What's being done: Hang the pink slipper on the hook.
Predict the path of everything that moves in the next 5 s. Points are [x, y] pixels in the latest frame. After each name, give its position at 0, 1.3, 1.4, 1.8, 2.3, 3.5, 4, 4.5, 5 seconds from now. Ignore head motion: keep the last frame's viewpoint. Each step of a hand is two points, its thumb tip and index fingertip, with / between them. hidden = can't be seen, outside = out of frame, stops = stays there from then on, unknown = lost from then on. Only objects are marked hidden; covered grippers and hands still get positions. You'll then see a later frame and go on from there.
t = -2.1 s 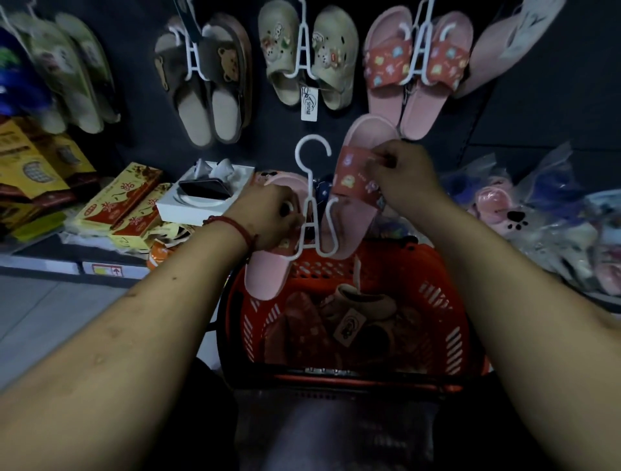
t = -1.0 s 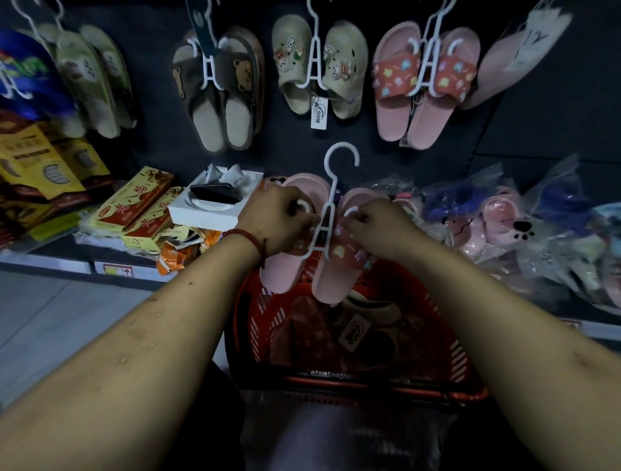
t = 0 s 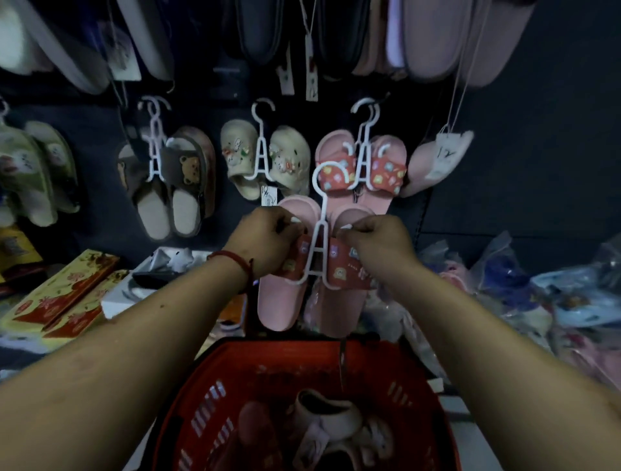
pink slipper with patterned strap: [288, 267] [329, 221] [325, 226] [289, 321] [257, 364] [274, 369] [243, 329] [259, 368] [253, 350]
pink slipper with patterned strap: [346, 269] [382, 207] [378, 215] [334, 328] [300, 368] [331, 397] [326, 398] [322, 391] [310, 404]
white plastic slipper hanger: [321, 233] [358, 186] [354, 193] [317, 288] [284, 330] [291, 332] [287, 341] [281, 317] [265, 332]
left hand: [298, 222]/[293, 238] [339, 174]/[334, 185] [335, 186]/[329, 195] [298, 279]/[291, 289] [266, 330]/[263, 345] [263, 397]/[261, 345] [262, 339]/[240, 302] [286, 320]/[281, 347] [263, 319]/[255, 345]
right hand: [340, 227]/[343, 245] [376, 176]/[376, 189] [374, 188]/[374, 201] [335, 284]/[336, 292] [316, 348]/[315, 331] [306, 337]/[324, 353] [303, 350]/[316, 362] [287, 347]/[299, 334] [289, 346]/[314, 326]

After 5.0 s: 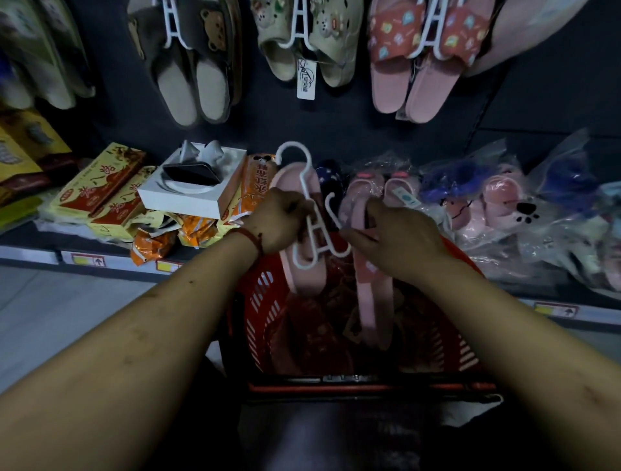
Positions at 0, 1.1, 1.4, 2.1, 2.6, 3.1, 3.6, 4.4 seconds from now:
pink slipper with patterned strap: [302, 231] [309, 226] [301, 232] [286, 225] [314, 238] [302, 240] [273, 222] [224, 201]
pink slipper with patterned strap: [373, 272] [387, 308] [368, 326] [368, 326] [368, 326] [368, 326] [361, 325] [357, 300]
white plastic slipper hanger: [313, 214] [317, 208] [309, 214] [340, 223] [347, 198] [330, 198] [298, 186] [232, 162]
left hand: [310, 202]/[304, 226] [316, 197]/[313, 218] [310, 204]/[304, 224] [281, 191]/[283, 186] [316, 209]/[320, 200] [319, 215]/[314, 214] [286, 203]/[280, 205] [232, 174]/[226, 194]
right hand: [342, 225]/[366, 211] [355, 274]/[353, 266] [332, 245]/[326, 234] [368, 239]/[370, 241] [372, 218]/[375, 221] [355, 220]/[355, 223] [333, 301]/[337, 293] [369, 302]/[368, 287]

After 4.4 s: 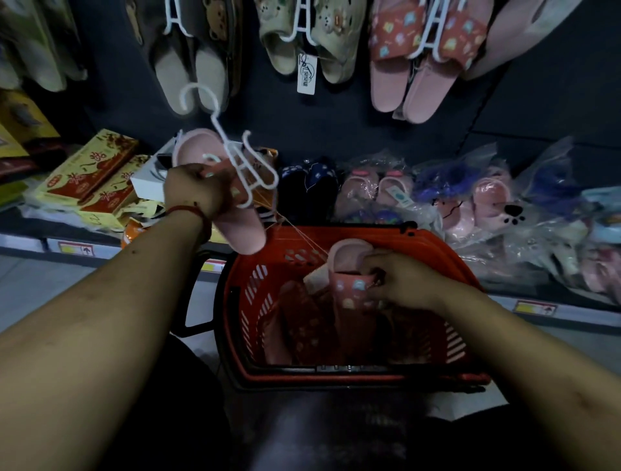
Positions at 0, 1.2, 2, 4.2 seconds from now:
pink slipper with patterned strap: [223, 191] [255, 204] [256, 112] [229, 134]
pink slipper with patterned strap: [354, 291] [439, 217] [336, 298] [311, 285]
white plastic slipper hanger: [233, 153] [277, 171] [274, 74] [259, 106]
left hand: [233, 165]/[225, 185] [271, 185]/[264, 204] [269, 98]/[260, 106] [247, 121]/[237, 127]
right hand: [364, 295]/[363, 281] [447, 201]/[446, 196] [344, 314]/[334, 314] [315, 243]/[321, 244]

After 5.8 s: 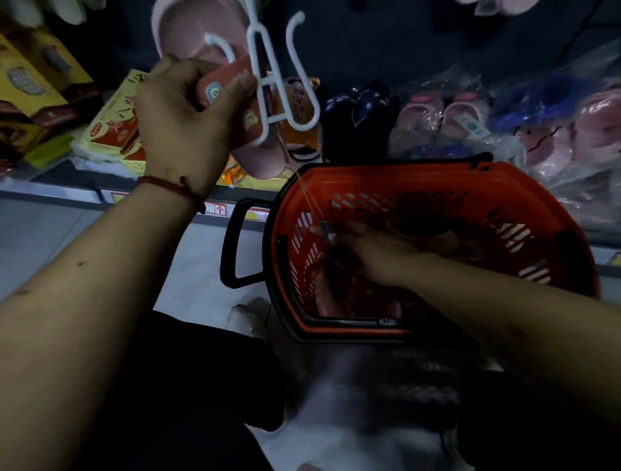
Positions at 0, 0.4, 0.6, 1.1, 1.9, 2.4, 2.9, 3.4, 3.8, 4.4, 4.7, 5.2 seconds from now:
pink slipper with patterned strap: hidden hidden hidden [211, 67] [336, 151] [366, 171] [367, 158] [358, 136] [366, 139] [409, 93] [465, 3] outside
pink slipper with patterned strap: [354, 272] [332, 258] [331, 256] [345, 229] [487, 123] [511, 96] [468, 123] [439, 169] [465, 165] [558, 75] outside outside
white plastic slipper hanger: hidden hidden hidden [240, 22] [391, 104] [424, 127] [421, 105] [423, 111] [433, 108] outside outside outside
right hand: [338, 259]/[327, 236] [331, 242]/[334, 222] [333, 258]/[323, 220] [345, 227]/[346, 205] [506, 142]/[507, 136] [521, 120]/[524, 106] [489, 139]/[489, 127] [498, 155]/[487, 124] [480, 95]/[478, 98] [563, 1]/[547, 17] outside outside

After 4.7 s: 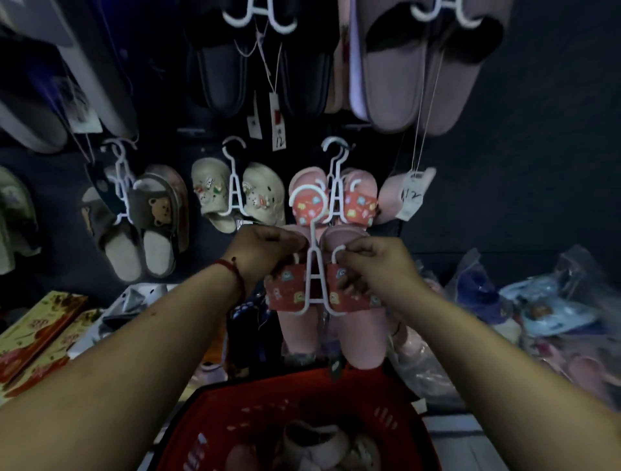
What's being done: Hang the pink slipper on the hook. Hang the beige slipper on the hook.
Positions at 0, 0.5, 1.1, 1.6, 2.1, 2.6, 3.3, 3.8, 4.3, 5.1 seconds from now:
pink slipper with patterned strap: [294, 289] [317, 236] [318, 229] [323, 224] [322, 230] stops
pink slipper with patterned strap: [355, 294] [370, 246] [363, 233] [362, 222] [355, 215] [358, 258] stops
white plastic slipper hanger: [314, 255] [345, 197] [336, 193] [340, 185] [338, 191] [338, 191] hidden hidden hidden hidden
beige clog with charms and tag: [315, 443] [315, 443] [315, 443] [315, 443] [315, 443] [315, 443] [315, 443] [300, 448] [296, 443] [276, 433]
left hand: [299, 243]/[303, 244] [321, 191]/[329, 188] [317, 188]/[321, 187] [319, 181]/[324, 180] [293, 256]/[278, 225] [271, 394]/[257, 330] outside/[267, 433] outside outside [268, 423]/[286, 449]
right hand: [337, 254]/[337, 262] [367, 195]/[366, 204] [352, 189]/[352, 199] [355, 184]/[359, 183] [330, 240]/[343, 203] [294, 371]/[304, 309] outside/[307, 434] [308, 458]/[310, 432] [315, 460]/[322, 450] [305, 457]/[308, 456]

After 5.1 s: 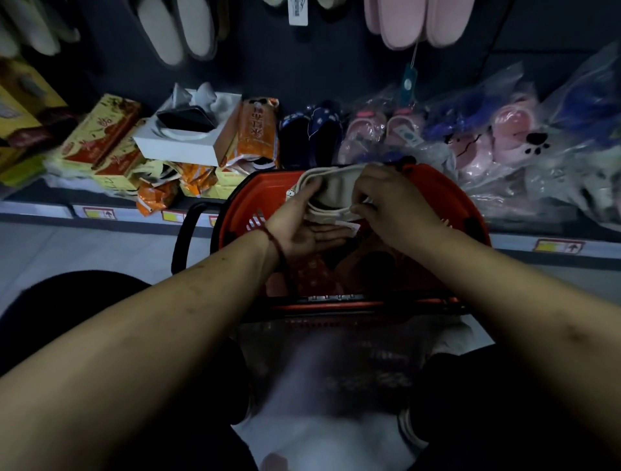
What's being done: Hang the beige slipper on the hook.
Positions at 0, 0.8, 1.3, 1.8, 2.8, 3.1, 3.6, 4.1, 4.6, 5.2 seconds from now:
beige clog with charms and tag: [330, 192] [364, 229] [402, 213] [388, 195] [289, 152] [266, 184] [267, 194] [246, 200] [184, 206] [168, 194]
beige clog with charms: [382, 259] [382, 259] [380, 265] [376, 249] [332, 182] [314, 155] [305, 172] [297, 186] [231, 185] [210, 182]
red shopping basket: [349, 243] [349, 243] [349, 243] [349, 243] [349, 243] [349, 243] [349, 243] [349, 243] [210, 242] [195, 249]
left hand: [323, 180]/[337, 213] [334, 273]/[337, 267] [358, 273]/[354, 251] [353, 237]/[348, 242] [304, 229]/[271, 221] [311, 229]/[303, 202] unknown
right hand: [357, 210]/[361, 207] [392, 238]/[389, 226] [431, 207]/[430, 198] [427, 182]/[430, 182] [315, 195]/[307, 193] [302, 186]/[310, 208] [306, 200]/[314, 207] [266, 206]/[277, 222] [207, 209]/[219, 225] [197, 201]/[194, 215]

